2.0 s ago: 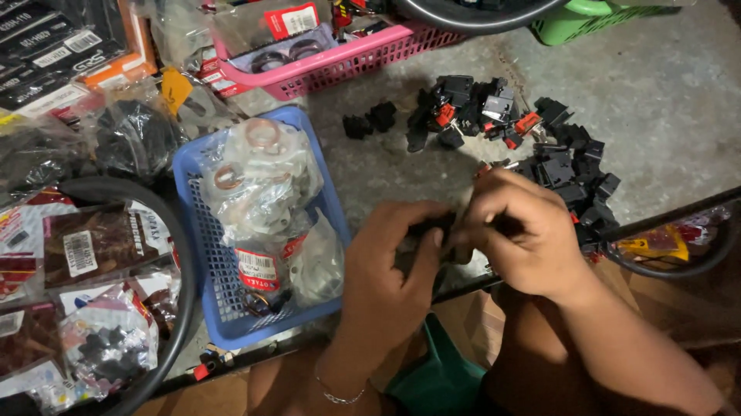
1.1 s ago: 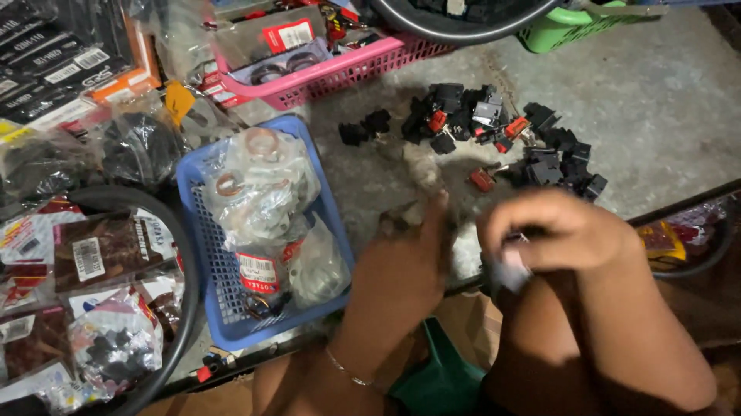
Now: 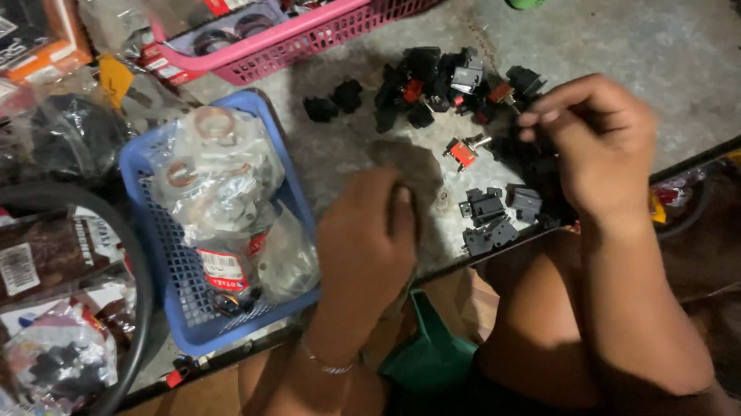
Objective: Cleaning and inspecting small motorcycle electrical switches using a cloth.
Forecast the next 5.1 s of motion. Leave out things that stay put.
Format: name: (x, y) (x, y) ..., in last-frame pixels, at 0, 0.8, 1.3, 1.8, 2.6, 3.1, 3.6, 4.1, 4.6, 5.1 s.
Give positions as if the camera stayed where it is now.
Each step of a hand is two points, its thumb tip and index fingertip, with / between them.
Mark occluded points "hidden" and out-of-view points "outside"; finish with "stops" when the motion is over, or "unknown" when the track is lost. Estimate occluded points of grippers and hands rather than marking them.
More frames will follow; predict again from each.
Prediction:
brown cleaning cloth: (405, 173) (338, 212) (356, 209) (400, 186) (377, 171) (274, 187) (226, 195) (410, 221) (343, 263) (371, 248)
red toggle switch: (463, 153) (475, 154) (495, 190) (491, 187) (467, 190) (454, 191) (503, 176) (469, 207) (451, 255) hidden
left hand: (404, 201)/(399, 183) (282, 209)/(307, 171) (311, 229)/(316, 168) (409, 233)/(407, 211) (383, 218)/(385, 199) unknown
right hand: (545, 118)/(542, 109) (492, 172)/(477, 144) (510, 204)/(488, 174) (494, 208)/(494, 170) (464, 221)/(473, 192) (441, 229)/(440, 196) (482, 203)/(477, 190) (485, 215)/(477, 209) (485, 251)/(478, 251) (568, 137)/(568, 56)

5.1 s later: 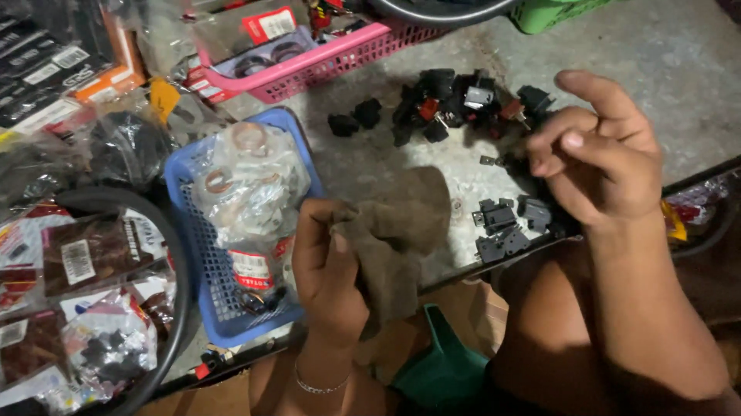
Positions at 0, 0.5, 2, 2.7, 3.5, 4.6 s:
brown cleaning cloth: (391, 237) (379, 206) (437, 201) (417, 232) (399, 230) (382, 249)
black plastic switch: hidden (519, 200) (482, 211) (436, 219) (414, 198) (519, 267)
left hand: (342, 233)/(350, 219) (337, 218)/(341, 204) (437, 242)/(450, 213) (410, 232)/(417, 205) (394, 221)/(388, 200) (358, 230)/(348, 199)
right hand: (573, 139)/(572, 66) (510, 208)/(490, 181) (474, 225)/(477, 200) (442, 234)/(444, 221) (427, 223)/(413, 200) (516, 265)/(494, 262)

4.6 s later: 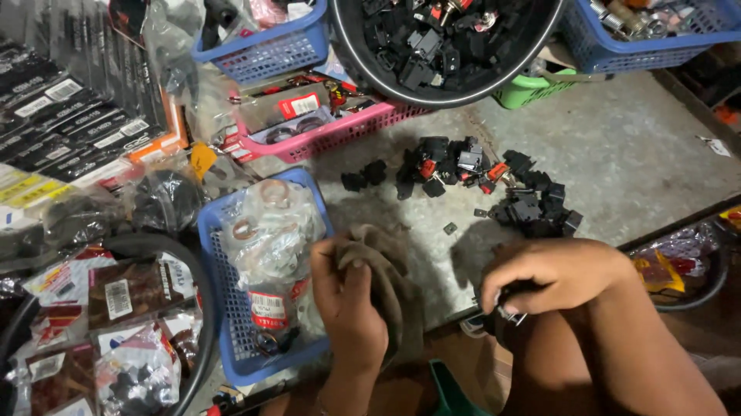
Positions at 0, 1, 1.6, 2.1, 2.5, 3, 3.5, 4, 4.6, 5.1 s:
brown cleaning cloth: (384, 283) (388, 268) (432, 282) (470, 381) outside (501, 258) (462, 194) (442, 224) (431, 243) (423, 251)
black plastic switch: hidden (519, 253) (471, 278) (553, 375) (605, 415) (551, 228) (490, 176) (450, 193) (560, 259) hidden
left hand: (363, 266)/(355, 239) (357, 252)/(352, 233) (403, 247)/(409, 257) (426, 386)/(419, 340) outside/(633, 413) (507, 241)/(508, 200) (454, 201)/(471, 167) (422, 220)/(431, 193) (388, 196)/(394, 176) (391, 208)/(399, 183)
right hand: (509, 302)/(488, 298) (520, 268)/(501, 249) (477, 311)/(467, 292) (546, 389)/(540, 367) (574, 411)/(581, 367) (517, 235)/(529, 197) (476, 200)/(471, 159) (469, 217)/(454, 177) (550, 282)/(531, 286) (602, 124)/(591, 95)

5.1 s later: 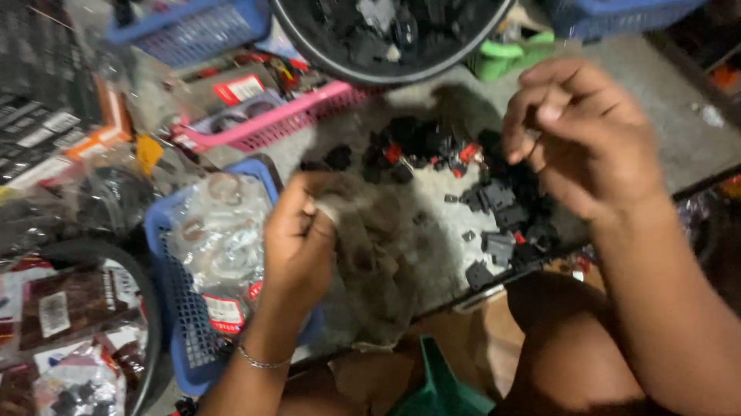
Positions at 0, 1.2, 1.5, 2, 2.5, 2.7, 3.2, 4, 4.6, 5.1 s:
brown cleaning cloth: (368, 254) (363, 253) (369, 253) (378, 241) (379, 229) (380, 245) (371, 243) (385, 245) (353, 224) (392, 237)
black plastic switch: hidden (458, 154) (462, 156) (458, 171) (428, 180) (390, 201) (370, 209) (399, 235) (464, 152) (408, 198)
left hand: (332, 212)/(340, 185) (325, 201)/(342, 189) (327, 199)/(341, 186) (330, 207)/(337, 174) (344, 200)/(357, 164) (361, 219)/(367, 170) (346, 200)/(356, 179) (369, 198)/(388, 212) (343, 210)/(341, 163) (382, 231)/(397, 174)
right hand: (538, 113)/(525, 82) (460, 171)/(453, 139) (460, 181)/(449, 145) (460, 192)/(450, 164) (437, 198)/(413, 162) (406, 213)/(400, 179) (400, 228)/(399, 185) (405, 264)/(401, 226) (472, 187)/(499, 152) (422, 236)/(425, 217)

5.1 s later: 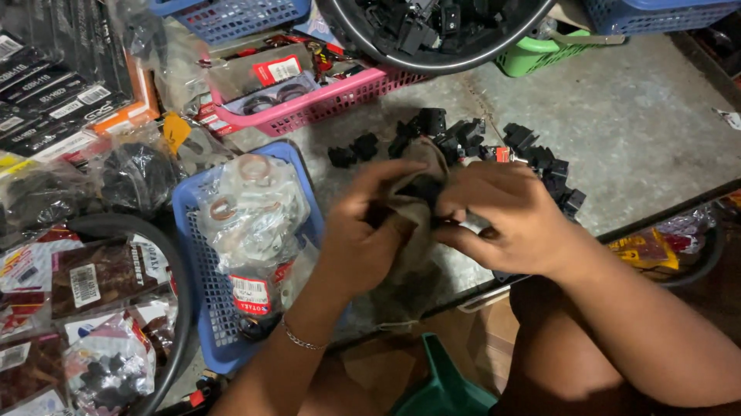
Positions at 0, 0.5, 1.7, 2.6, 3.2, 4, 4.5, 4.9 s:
brown cleaning cloth: (411, 231) (409, 255) (410, 248) (394, 234) (347, 172) (365, 198) (303, 197) (294, 192)
black plastic switch: (426, 193) (428, 213) (441, 210) (482, 168) (474, 280) hidden hidden hidden
bunch of black and red switches: (438, 135) (438, 135) (438, 135) (438, 135) (438, 135) (438, 135) (438, 135) (409, 135)
left hand: (400, 224)/(420, 168) (391, 221)/(424, 184) (396, 224)/(421, 205) (364, 203)/(372, 190) (312, 177)/(314, 138) (330, 169)/(335, 141) (244, 183)/(253, 156) (238, 173)/(242, 147)
right hand: (440, 232)/(446, 212) (436, 241)/(430, 199) (446, 237)/(446, 186) (485, 187)/(471, 157) (480, 292)/(454, 287) (539, 134)/(543, 102) (445, 173)/(436, 132) (348, 179)/(337, 161)

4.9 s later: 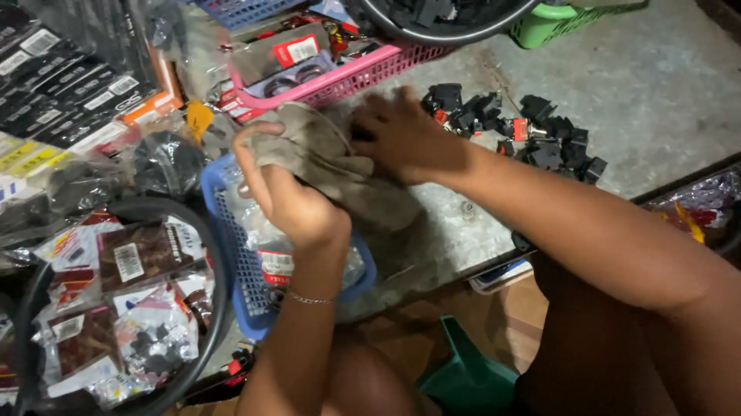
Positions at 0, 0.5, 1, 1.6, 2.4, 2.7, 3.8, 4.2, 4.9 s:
brown cleaning cloth: (330, 168) (369, 184) (388, 172) (392, 173) (398, 168) (416, 169) (404, 193) stops
small red-button black switch: hidden (517, 91) (544, 77) (577, 60) (547, 85) (522, 103) (447, 135) (424, 145) hidden
bunch of black and red switches: (434, 116) (494, 154) (521, 149) stops
left hand: (278, 150)/(281, 125) (306, 133)/(315, 121) (348, 132)/(370, 120) (353, 136)/(373, 121) (385, 151)/(390, 111) (402, 151)/(409, 105) (412, 182)/(406, 144) (414, 180)/(410, 154) (411, 169)/(418, 143)
right hand: (374, 161)/(363, 144) (456, 193)/(452, 159) (527, 93)/(521, 79) (585, 67)/(585, 54) (554, 100)/(553, 76) (537, 113)/(543, 88) (439, 184)/(411, 161) (426, 187)/(411, 163) (433, 201)/(428, 155)

